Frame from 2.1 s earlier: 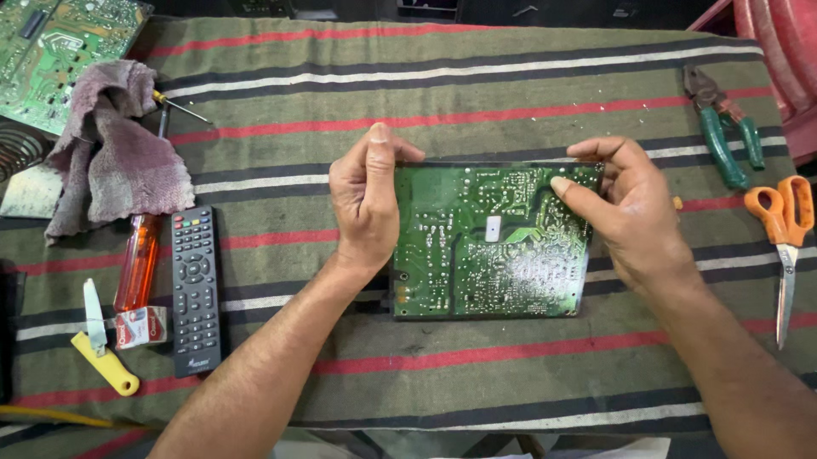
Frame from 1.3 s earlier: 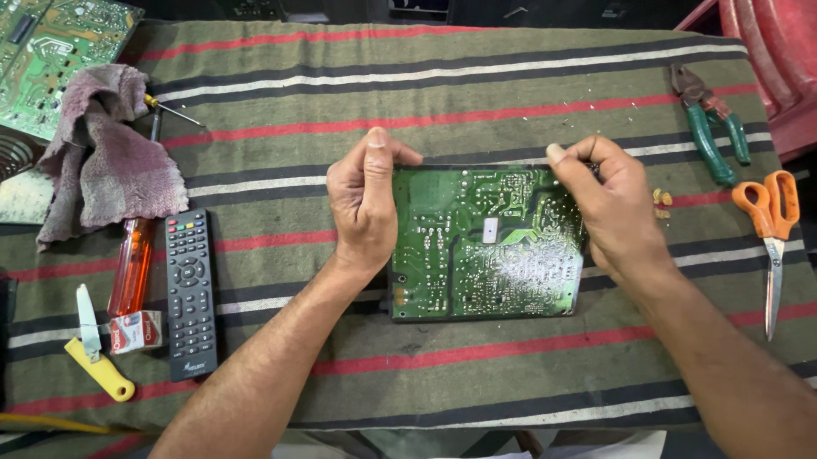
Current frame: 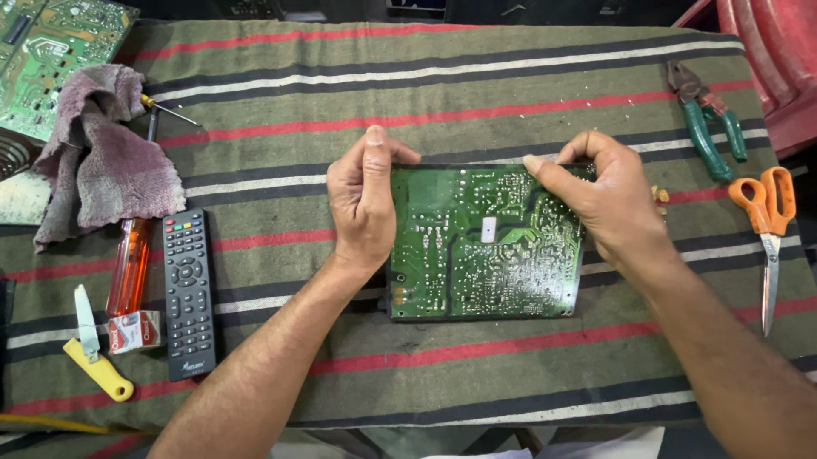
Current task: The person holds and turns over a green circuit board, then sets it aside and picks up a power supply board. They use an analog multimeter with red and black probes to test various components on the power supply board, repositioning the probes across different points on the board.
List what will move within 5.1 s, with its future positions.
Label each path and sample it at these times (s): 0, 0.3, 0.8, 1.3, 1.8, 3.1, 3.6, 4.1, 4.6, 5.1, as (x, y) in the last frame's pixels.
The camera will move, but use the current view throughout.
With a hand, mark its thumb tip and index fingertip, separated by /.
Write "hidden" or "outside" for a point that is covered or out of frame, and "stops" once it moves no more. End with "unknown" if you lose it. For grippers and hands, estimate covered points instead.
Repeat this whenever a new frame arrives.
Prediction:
left hand: (374, 138)/(411, 163) (378, 135)/(411, 164) (378, 135)/(410, 164) (376, 137)/(412, 165) (378, 136)/(410, 164) (381, 136)/(412, 164) (378, 133)/(408, 158) (372, 130)/(403, 160) (370, 129)/(403, 158) (394, 133)/(407, 166)
right hand: (538, 166)/(557, 170) (532, 171)/(555, 174) (527, 181)/(549, 169) (535, 188)/(544, 168) (611, 144)/(595, 154) (586, 145)/(581, 143) (579, 162)/(566, 188) (580, 156)/(569, 188) (591, 157)/(575, 183) (559, 181)/(558, 173)

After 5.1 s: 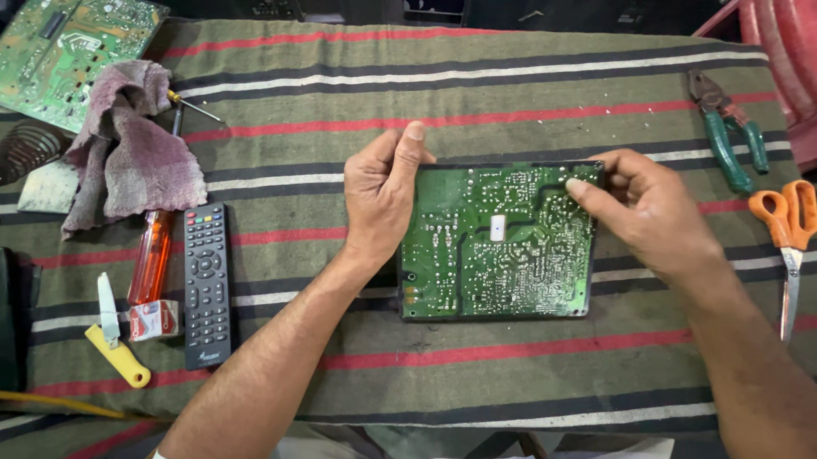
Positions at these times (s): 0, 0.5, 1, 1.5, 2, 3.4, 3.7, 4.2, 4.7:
green circuit board with white label: (499, 241) (506, 253) (504, 258) stops
right hand: (576, 187)/(575, 179) (540, 192)/(520, 180) (536, 199)/(515, 186) (534, 199)/(513, 186) (530, 199)/(514, 188) (539, 195)/(514, 187) (536, 199)/(512, 189) (535, 205)/(514, 191) (537, 204)/(520, 191)

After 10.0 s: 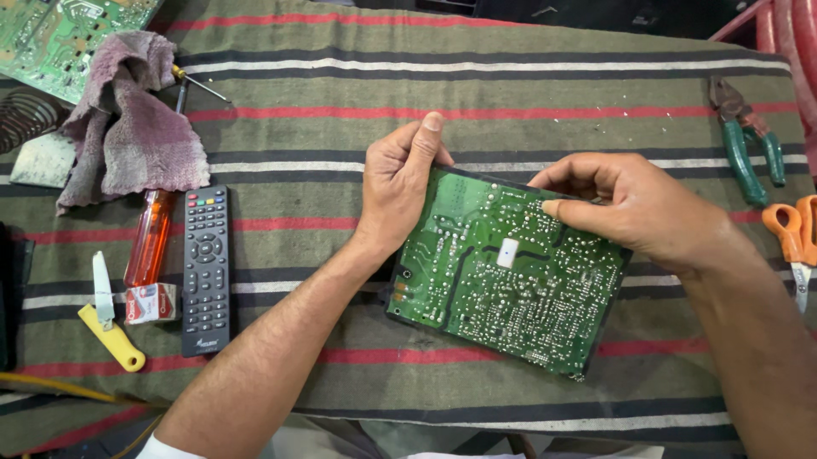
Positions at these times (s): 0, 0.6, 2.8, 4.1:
green circuit board with white label: (509, 268) (506, 255) (502, 330) (508, 321)
left hand: (433, 122)/(445, 161) (446, 120)/(445, 149) (362, 338)/(356, 315) (437, 330)/(420, 294)
right hand: (551, 212)/(529, 195) (549, 165)/(538, 167) (532, 365)/(610, 308) (546, 378)/(645, 306)

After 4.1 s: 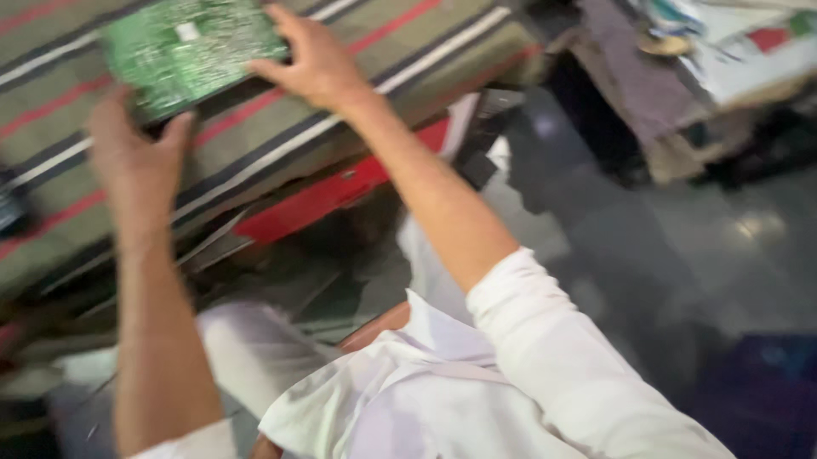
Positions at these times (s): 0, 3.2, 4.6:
right hand: (220, 58)/outside (263, 184)/(271, 158) (349, 60)/(359, 88)

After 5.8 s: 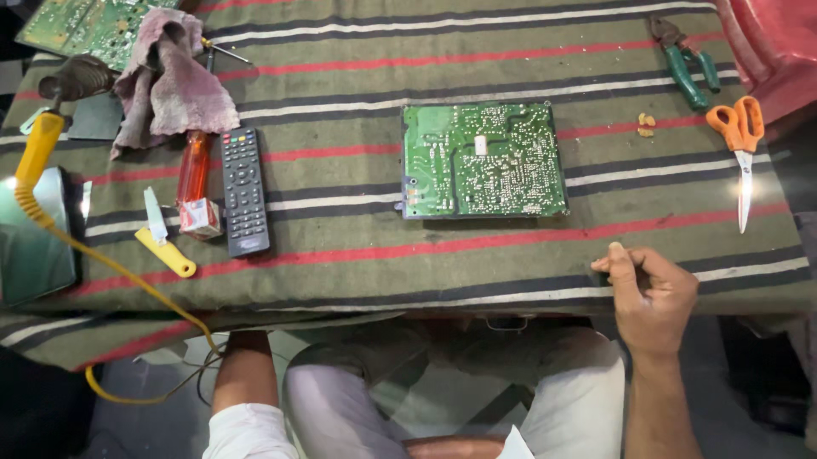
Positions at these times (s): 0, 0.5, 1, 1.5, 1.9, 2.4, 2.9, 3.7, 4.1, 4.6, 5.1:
yellow analog multimeter: hidden hidden (285, 343) (319, 379) (378, 442) (663, 340) (571, 154) (280, 74) (415, 87) (667, 54) (600, 50)
red and black test probes with leads: hidden hidden hidden (312, 390) (392, 441) (558, 433) (609, 376) (497, 340) (737, 234) (691, 341) (665, 174)
left hand: (278, 256)/(262, 248) (290, 279)/(272, 267) (304, 347)/(261, 331) (333, 434)/(275, 416) outside/(323, 425) (637, 385)/(608, 327) (553, 197)/(529, 144) (202, 68)/(262, 47) (355, 77)/(395, 60) (623, 24)/(639, 29) (582, 31)/(582, 35)
right hand: (616, 248)/(604, 263) (623, 243)/(609, 264) (451, 365)/(447, 366) (326, 366)/(326, 347) (404, 444)/(386, 383) (570, 384)/(541, 330) (746, 445)/(711, 414) (705, 73)/(698, 69) outside outside (639, 45)/(620, 69)

